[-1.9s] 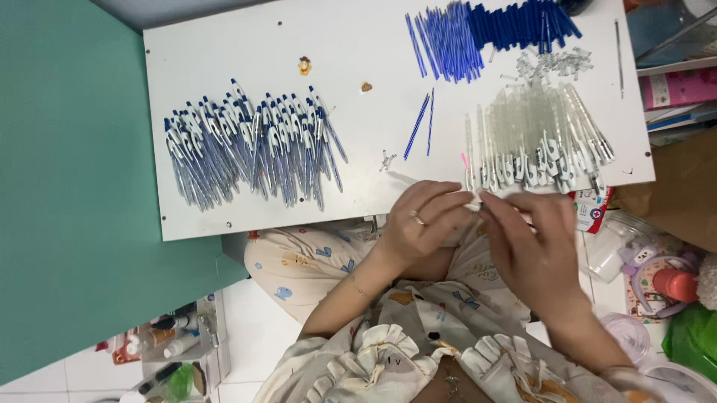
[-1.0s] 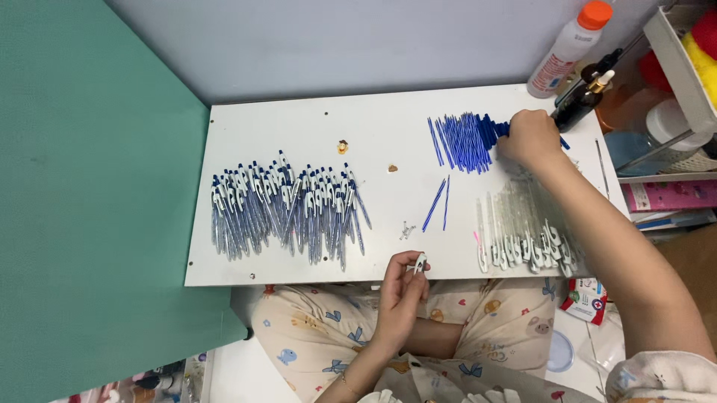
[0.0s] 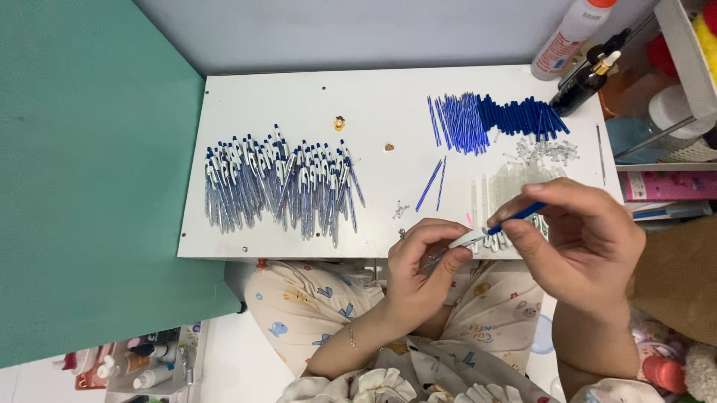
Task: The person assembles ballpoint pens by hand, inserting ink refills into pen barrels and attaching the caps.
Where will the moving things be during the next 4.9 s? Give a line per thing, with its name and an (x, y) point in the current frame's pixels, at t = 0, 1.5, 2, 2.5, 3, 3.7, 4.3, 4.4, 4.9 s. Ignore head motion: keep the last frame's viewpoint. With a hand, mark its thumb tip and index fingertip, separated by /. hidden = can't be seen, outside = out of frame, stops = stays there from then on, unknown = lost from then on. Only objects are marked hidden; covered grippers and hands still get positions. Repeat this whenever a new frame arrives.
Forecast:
clear pen barrel with white clip: (457, 244) (492, 237) (467, 233) hidden hidden hidden hidden hidden hidden
dark blue pen plunger cap: (516, 217) hidden (482, 196) hidden hidden hidden hidden hidden hidden
thin blue ink refill: (441, 184) (441, 184) (441, 184) (441, 184) (441, 184) (446, 179) (402, 216) (402, 217) (414, 220)
small metal spring: hidden hidden hidden hidden hidden (391, 193) (394, 195) (394, 196) (407, 202)
left hand: (465, 250)/(461, 233) (501, 265)/(485, 235) (466, 253)/(461, 231) (317, 170)/(311, 172) (400, 212)/(390, 204) (396, 194)/(394, 192) (389, 190)/(396, 187) (389, 189)/(397, 186) (402, 193)/(408, 191)
right hand: (511, 226)/(531, 190) (493, 213)/(494, 199) (512, 220)/(496, 171) (430, 257)/(427, 243) (440, 227)/(442, 224) (448, 205)/(452, 207) (418, 243)/(418, 246) (419, 244)/(419, 246) (424, 248)/(426, 251)

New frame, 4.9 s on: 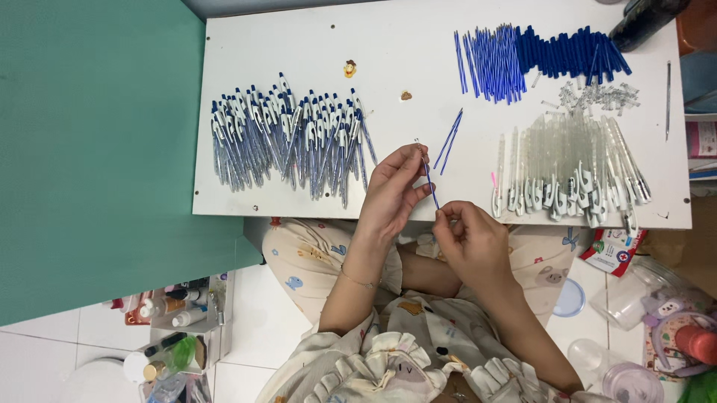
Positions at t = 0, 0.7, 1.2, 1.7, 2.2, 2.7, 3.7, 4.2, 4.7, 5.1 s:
thin blue ink refill: (430, 185) (492, 241) (499, 233) (496, 229) (487, 221) hidden hidden hidden hidden hidden
clear pen barrel with white clip: (499, 177) (499, 177) (503, 177) (499, 179) (499, 176) (497, 168) (492, 151) (487, 162) (511, 193) (517, 205)
dark blue pen plunger cap: hidden hidden hidden hidden hidden hidden (615, 67) (621, 30) (524, 160) (516, 169)
left hand: (418, 154)/(426, 151) (479, 194)/(500, 188) (484, 212)/(503, 206) (488, 224)/(496, 220) (490, 207)/(494, 204) (491, 151)/(502, 123) (494, 162)/(497, 148) (495, 174)/(495, 156) (521, 207)/(515, 198) (524, 216)/(524, 197)
right hand: (441, 215)/(443, 218) (490, 270)/(491, 273) (498, 256)/(498, 260) (487, 243)/(490, 238) (484, 224)/(486, 212) (615, 90)/(622, 90) (601, 74)/(610, 83) (614, 50)/(624, 53) (519, 166)/(522, 122) (511, 165)/(510, 139)

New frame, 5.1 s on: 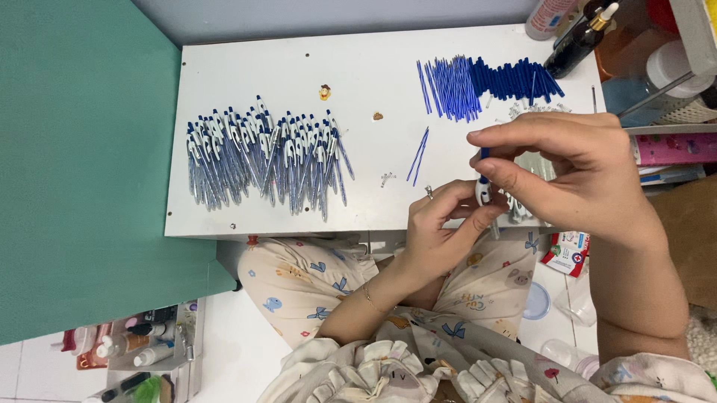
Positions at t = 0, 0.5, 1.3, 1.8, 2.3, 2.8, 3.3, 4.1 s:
thin blue ink refill: (420, 159) (420, 159) (420, 159) (420, 159) (420, 159) (423, 154) (442, 167) (419, 202)
clear pen barrel with white clip: (486, 201) (482, 201) (472, 239) (315, 150) hidden hidden hidden hidden
left hand: (494, 210)/(492, 193) (491, 208)/(481, 200) (478, 246)/(473, 221) (315, 153)/(313, 148) (365, 168)/(363, 168) (377, 187)/(377, 187) (386, 185)/(379, 181) (381, 174)/(387, 172)
right hand: (480, 161)/(477, 138) (475, 161)/(476, 142) (470, 196)/(460, 177) (501, 211)/(498, 185) (465, 224)/(461, 214) (430, 184)/(434, 185) (439, 198)/(444, 203) (418, 228)/(425, 235)

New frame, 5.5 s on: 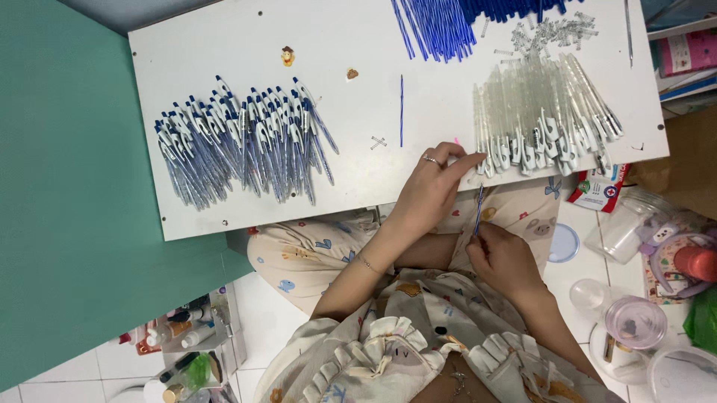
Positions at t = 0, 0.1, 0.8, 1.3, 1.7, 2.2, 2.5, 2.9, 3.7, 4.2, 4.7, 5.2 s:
clear pen barrel with white clip: (478, 132) (478, 132) (467, 142) (460, 187) (426, 208) (421, 185) (404, 175) (406, 174) (432, 196) (452, 195) (449, 200) (475, 210)
dark blue pen plunger cap: hidden hidden hidden hidden hidden hidden outside (478, 173) (473, 192) (459, 192) (450, 194) (511, 207)
left hand: (455, 171)/(479, 156) (456, 169)/(482, 153) (461, 188)/(475, 177) (463, 196)/(469, 194) (422, 201)/(419, 189) (418, 195)/(428, 173) (405, 190)/(406, 167) (398, 186)/(406, 164) (423, 212)/(434, 187) (436, 214)/(450, 181) (439, 215)/(447, 185) (453, 230)/(452, 209)
right hand: (471, 237)/(480, 248) (469, 233)/(476, 245) (481, 220)/(479, 226) (474, 247)/(483, 206) (541, 17)/(554, 10) (541, 10)/(568, 17) outside/(564, 1) (497, 172)/(482, 150) (503, 187)/(481, 170) (481, 190)/(460, 165) (465, 191)/(451, 167) (545, 199)/(517, 197)

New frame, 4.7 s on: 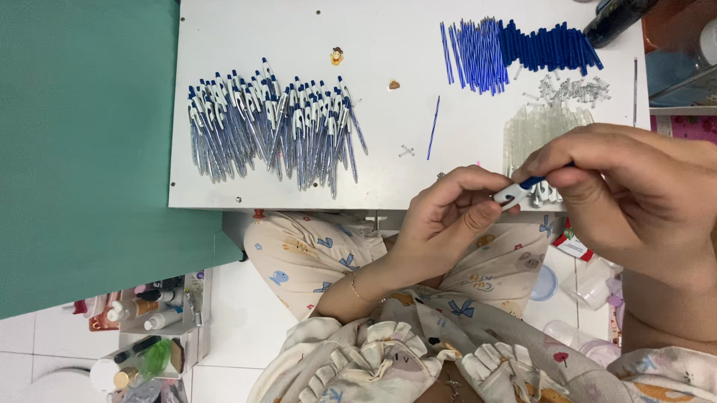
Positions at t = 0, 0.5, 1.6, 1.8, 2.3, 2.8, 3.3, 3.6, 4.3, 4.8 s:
clear pen barrel with white clip: (504, 198) (517, 215) (524, 203) (533, 216) (545, 217) (519, 209) (519, 215) (500, 231) (497, 241) (495, 249)
dark blue pen plunger cap: (532, 181) (555, 215) (544, 194) (572, 216) (589, 216) (548, 206) (540, 194) (534, 187) hidden hidden
left hand: (495, 209)/(506, 184) (510, 222)/(520, 200) (519, 213)/(530, 189) (521, 227)/(532, 203) (524, 227)/(538, 205) (514, 222)/(525, 195) (505, 222)/(521, 208) (490, 228)/(529, 214) (493, 228)/(527, 219) (490, 235)/(533, 224)
right hand: (554, 177)/(534, 160) (590, 209)/(561, 207) (575, 192)/(553, 185) (598, 214)/(572, 207) (633, 222)/(595, 205) (590, 215)/(567, 194) (540, 199)/(516, 175) (532, 184)/(498, 167) (523, 181)/(498, 180) (509, 202)/(524, 202)

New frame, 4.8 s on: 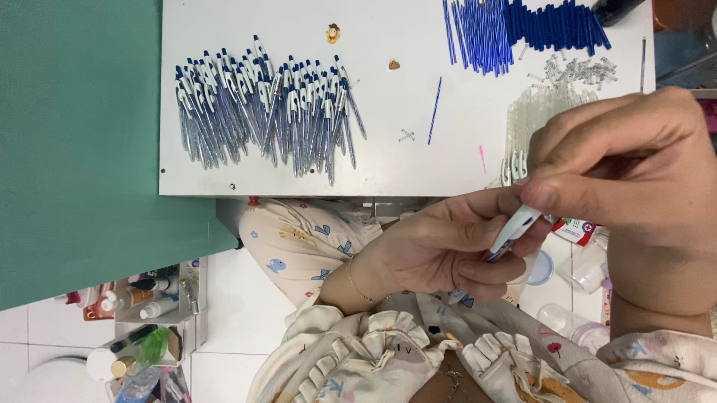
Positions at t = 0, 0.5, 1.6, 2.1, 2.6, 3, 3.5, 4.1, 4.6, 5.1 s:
thin blue ink refill: (435, 111) (435, 111) (435, 111) (433, 115) (431, 157) (426, 158) (485, 197) (540, 211) (558, 214) (487, 182)
clear pen barrel with white clip: (502, 243) (501, 245) (278, 99) hidden hidden hidden hidden hidden hidden hidden
clear pen barrel with white clip: hidden hidden (504, 150) (504, 150) (504, 150) (504, 150) (504, 150) (504, 150) (516, 145) (454, 190)
small metal spring: (407, 135) (407, 135) (407, 135) (407, 135) (402, 136) (406, 141) (465, 164) (531, 190) hidden hidden
left hand: (496, 229)/(543, 217) (494, 229)/(532, 242) (297, 104)/(276, 92) (396, 135)/(396, 135) (385, 136)/(394, 133) (390, 140)/(400, 136) (475, 174)/(491, 166) (523, 174)/(534, 173) (536, 178)/(541, 183) (455, 189)/(467, 177)
right hand: (518, 194)/(534, 194) (548, 191)/(509, 187) (455, 210)/(453, 201) (440, 138)/(444, 139) (449, 176)/(443, 172) (445, 175)/(440, 172) (486, 216)/(483, 209) (533, 235)/(531, 229) (551, 226)/(549, 219) (512, 197)/(491, 183)

